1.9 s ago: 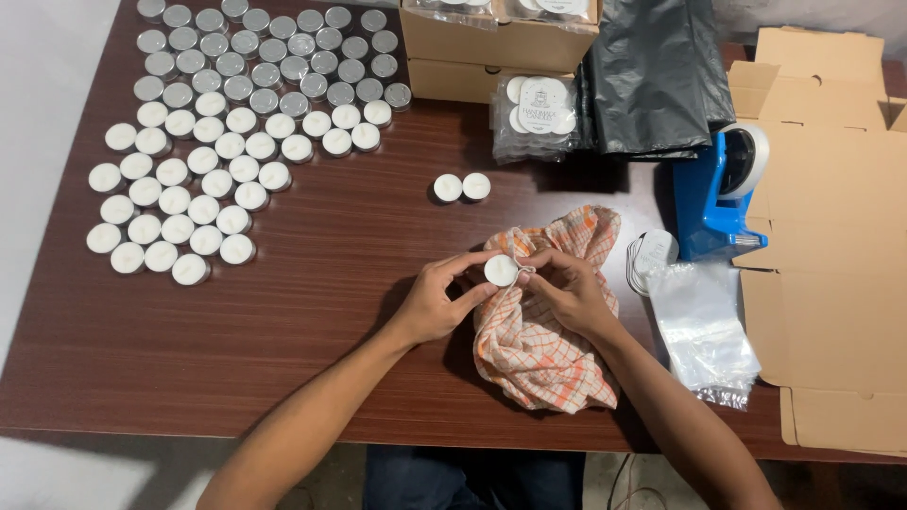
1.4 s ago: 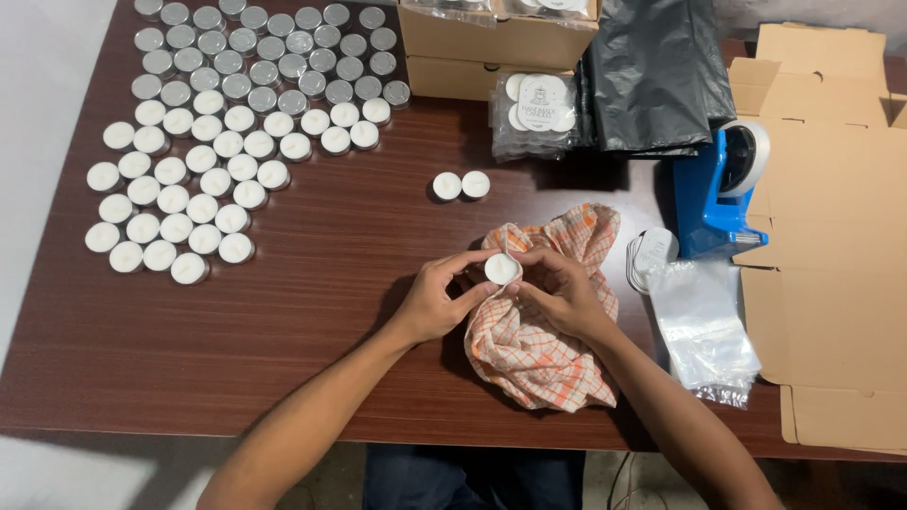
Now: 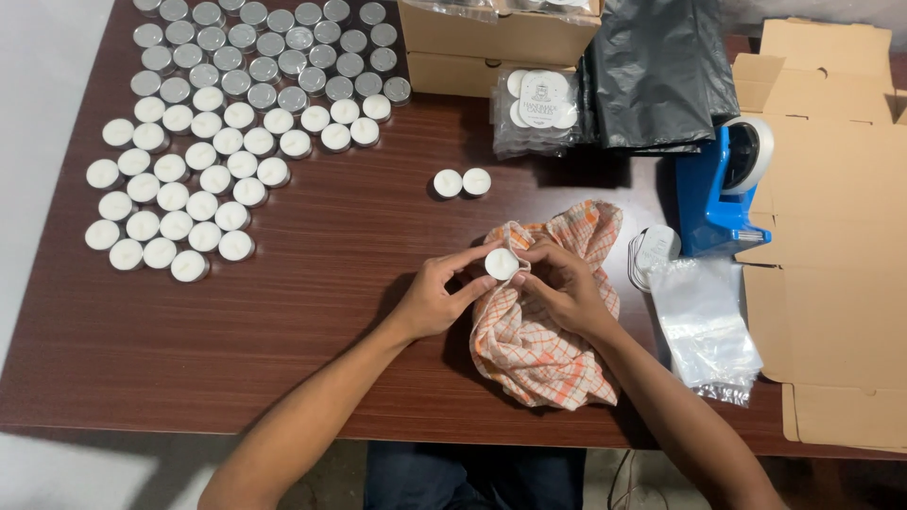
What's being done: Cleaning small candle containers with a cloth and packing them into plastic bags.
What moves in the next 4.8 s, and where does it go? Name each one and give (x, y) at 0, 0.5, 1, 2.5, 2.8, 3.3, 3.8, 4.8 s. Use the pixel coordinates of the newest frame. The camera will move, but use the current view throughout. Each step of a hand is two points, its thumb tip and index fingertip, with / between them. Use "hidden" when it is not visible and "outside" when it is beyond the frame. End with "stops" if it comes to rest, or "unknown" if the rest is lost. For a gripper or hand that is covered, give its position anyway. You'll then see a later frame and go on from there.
white tealight candle: (500, 264) (502, 260) (499, 265) (499, 265) (500, 262) (501, 262) (499, 262) (409, 190)
left hand: (496, 278)/(503, 241) (499, 285)/(499, 242) (497, 280)/(501, 243) (487, 279)/(499, 236) (487, 276)/(493, 244) (497, 282)/(499, 242) (493, 278)/(499, 240) (416, 206)/(395, 182)

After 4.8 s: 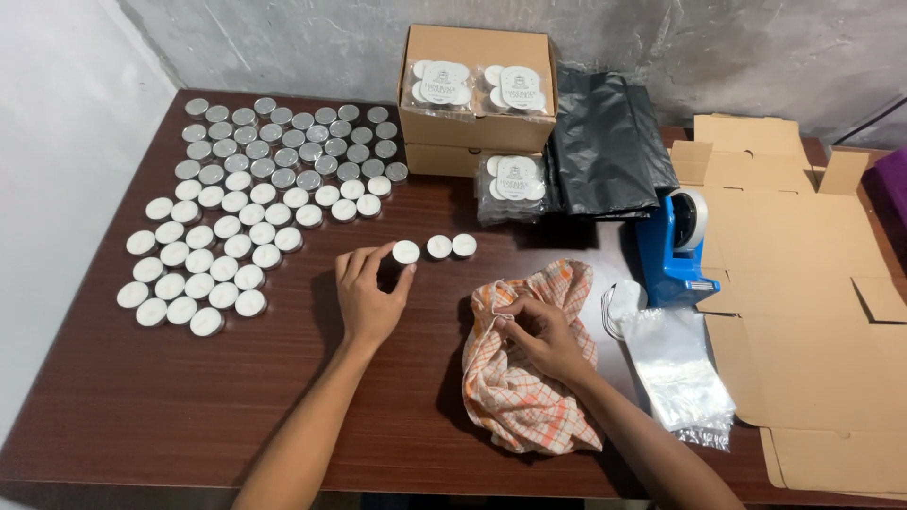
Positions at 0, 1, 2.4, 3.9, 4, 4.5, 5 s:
white tealight candle: (249, 303) (249, 303) (408, 288) (487, 310) stops
left hand: (411, 265)/(393, 246) (423, 275)/(396, 248) (418, 308)/(405, 279) (492, 329)/(482, 296) stops

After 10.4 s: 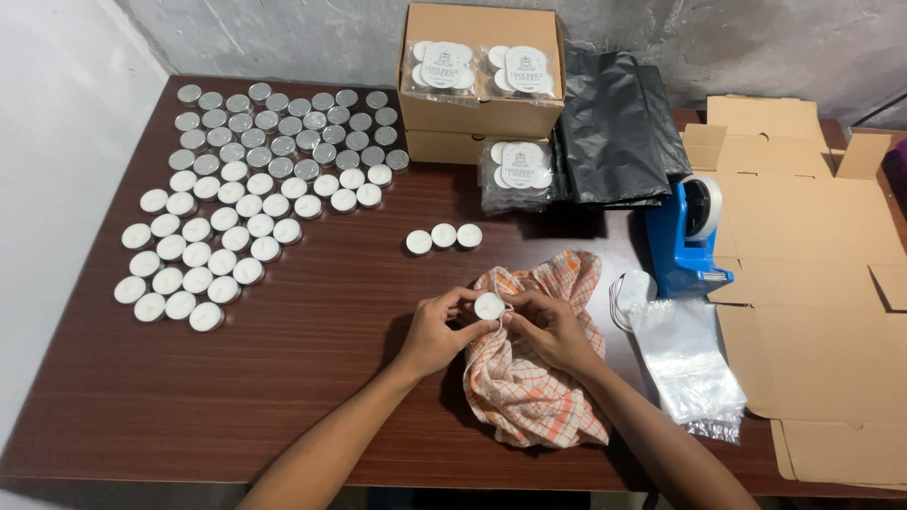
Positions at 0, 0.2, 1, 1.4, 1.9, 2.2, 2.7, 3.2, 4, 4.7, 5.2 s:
left hand: (496, 326)/(484, 294) (497, 325)/(486, 293) (495, 320)/(477, 279) (493, 319)/(489, 287) (492, 316)/(492, 285) (489, 315)/(492, 285) (486, 316)/(496, 284) (483, 310)/(494, 276) (492, 315)/(491, 285) stops

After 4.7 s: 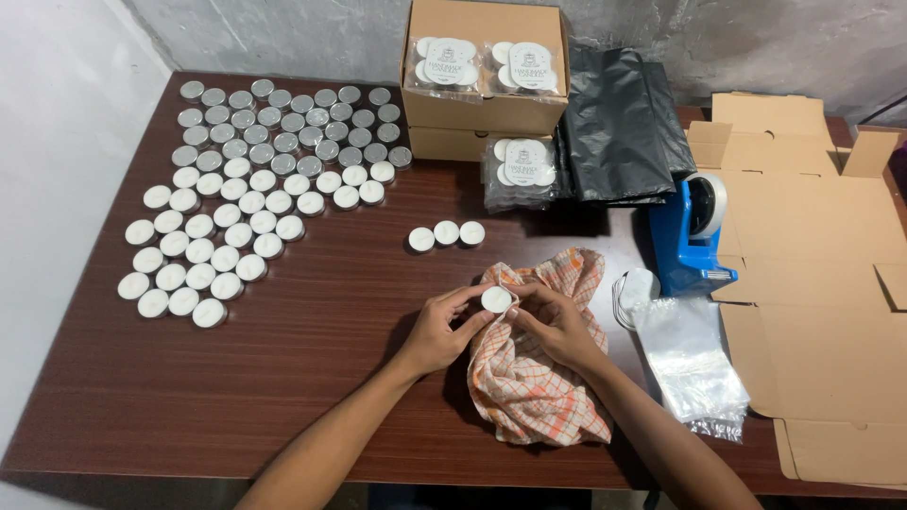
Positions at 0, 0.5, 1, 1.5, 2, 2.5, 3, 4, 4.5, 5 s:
white tealight candle: (496, 299) (495, 300) (497, 300) (495, 300) (498, 296) (496, 299) (497, 301) (497, 302) (496, 301) (450, 268)
left hand: (493, 313)/(497, 284) (492, 313)/(496, 284) (494, 313)/(497, 284) (493, 313)/(497, 283) (490, 310)/(490, 283) (495, 313)/(495, 286) (496, 314)/(496, 286) (496, 317)/(497, 288) (496, 316)/(497, 285) (455, 284)/(439, 263)

